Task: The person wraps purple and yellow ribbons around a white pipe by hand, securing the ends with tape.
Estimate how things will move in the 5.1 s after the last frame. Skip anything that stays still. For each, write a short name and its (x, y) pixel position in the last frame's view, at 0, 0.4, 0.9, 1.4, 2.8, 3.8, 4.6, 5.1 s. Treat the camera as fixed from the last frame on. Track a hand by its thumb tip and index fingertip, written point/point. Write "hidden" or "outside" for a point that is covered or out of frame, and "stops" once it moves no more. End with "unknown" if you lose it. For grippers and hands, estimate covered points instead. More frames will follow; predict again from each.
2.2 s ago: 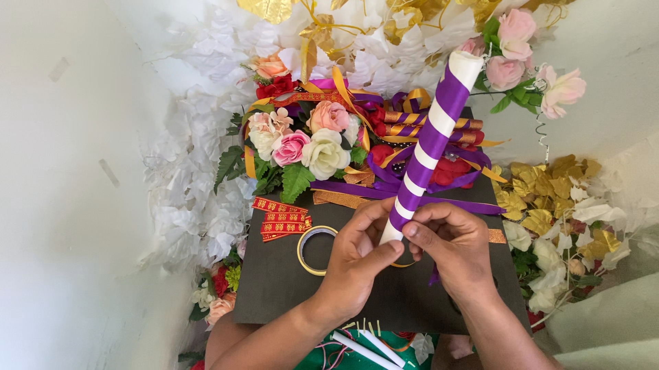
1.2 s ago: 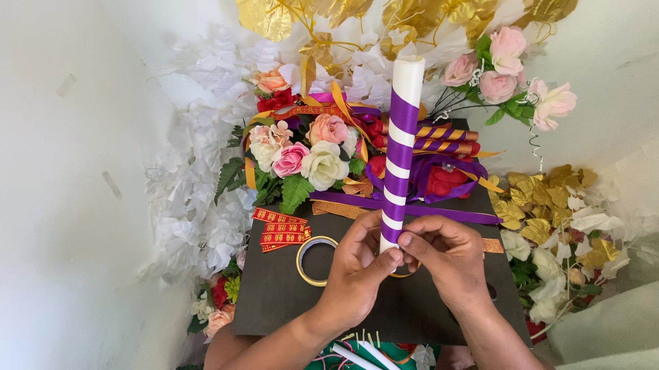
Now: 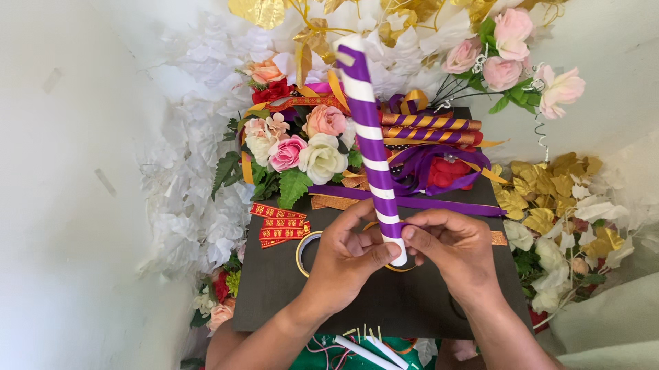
white pipe: (373, 154) (348, 162) (329, 170) (315, 172) (318, 161) (295, 162) (305, 163) (311, 162)
purple ribbon: (373, 153) (351, 170) (334, 175) (322, 177) (322, 167) (300, 169) (308, 167) (315, 168)
left hand: (398, 247)/(393, 203) (387, 229)/(391, 205) (377, 215)/(378, 187) (370, 213)/(375, 183) (375, 232)/(345, 171) (354, 228)/(328, 169) (357, 232)/(337, 175) (361, 233)/(341, 170)
right hand: (406, 233)/(408, 225) (395, 233)/(401, 225) (393, 228)/(397, 222) (393, 225)/(394, 214) (385, 231)/(378, 217) (375, 337)/(376, 334) (394, 264)/(393, 254) (388, 249)/(385, 228)

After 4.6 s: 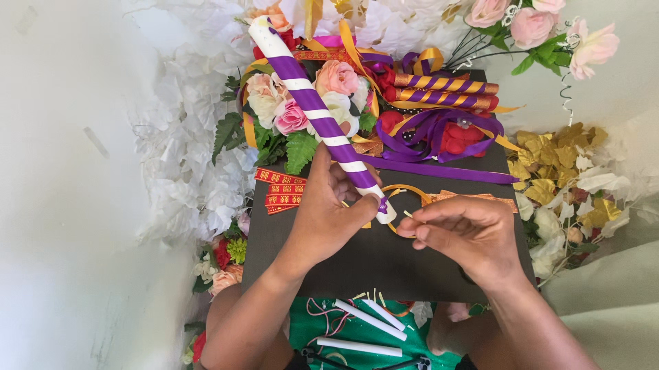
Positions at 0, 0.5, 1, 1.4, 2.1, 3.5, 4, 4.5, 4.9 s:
white pipe: (323, 123) (329, 121) (356, 128) (363, 132) (362, 132) (329, 144) (310, 156) (304, 178) (314, 186)
purple ribbon: (326, 127) (334, 128) (359, 137) (365, 142) (363, 137) (337, 151) (312, 157) (313, 182) (327, 190)
left hand: (379, 198)/(358, 137) (382, 199)/(362, 131) (398, 208)/(386, 146) (400, 208)/(396, 163) (403, 223)/(388, 152) (424, 216)/(373, 135) (420, 216)/(364, 141) (428, 217)/(369, 149) (432, 219)/(381, 150)
right hand: (416, 232)/(417, 221) (408, 217)/(403, 195) (408, 217)/(404, 223) (407, 220)/(404, 228) (410, 224)/(410, 224) (423, 203)/(421, 193) (418, 219)/(420, 202) (425, 213)/(434, 214) (428, 205)/(438, 209)

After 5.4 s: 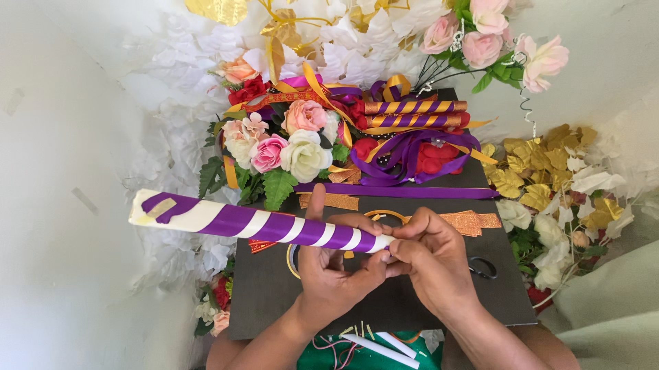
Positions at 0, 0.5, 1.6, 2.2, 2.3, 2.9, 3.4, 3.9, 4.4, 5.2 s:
white pipe: (264, 225) (262, 219) (288, 185) (300, 186) (303, 185) (311, 185) (302, 207) (277, 213) (265, 203) (307, 213)
purple ribbon: (275, 227) (270, 221) (295, 189) (299, 184) (301, 181) (312, 187) (301, 204) (278, 216) (264, 200) (306, 208)
left hand: (386, 252)/(319, 191) (379, 246)/(316, 184) (341, 233)/(339, 174) (294, 205)/(302, 168) (293, 200)/(298, 165) (286, 180)/(297, 177) (261, 175)/(297, 161) (243, 173)/(262, 170) (235, 165)/(250, 164) (290, 175)/(298, 172)
right hand: (393, 242)/(403, 239) (414, 229)/(393, 231) (393, 234)/(397, 229) (376, 246)/(380, 240) (379, 245)/(376, 235) (375, 259)/(367, 245) (367, 277)/(354, 274) (367, 273)/(350, 291) (417, 145)/(422, 138) (329, 92)/(328, 94)

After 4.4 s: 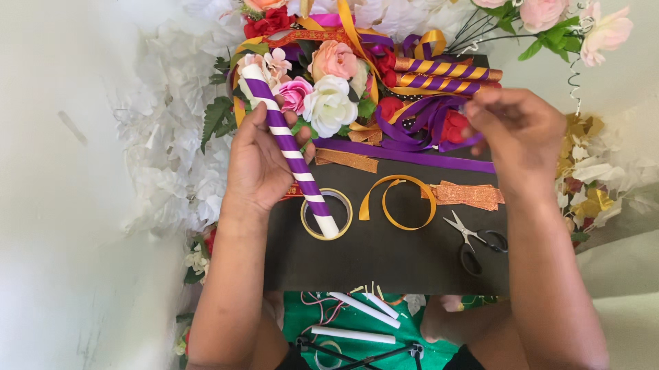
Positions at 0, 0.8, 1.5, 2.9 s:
white pipe: (291, 152) (334, 169) (381, 177) (407, 192)
purple ribbon: (290, 149) (333, 164) (381, 174) (407, 195)
long yellow ribbon: (352, 31) (355, 25) (566, 151) (440, 175)
left hand: (264, 104)/(279, 106) (321, 124)/(328, 123) (384, 147)/(377, 127) (423, 179)/(402, 131)
right hand: (470, 107)/(477, 99) (365, 38)/(362, 41) outside (428, 177)/(429, 172)

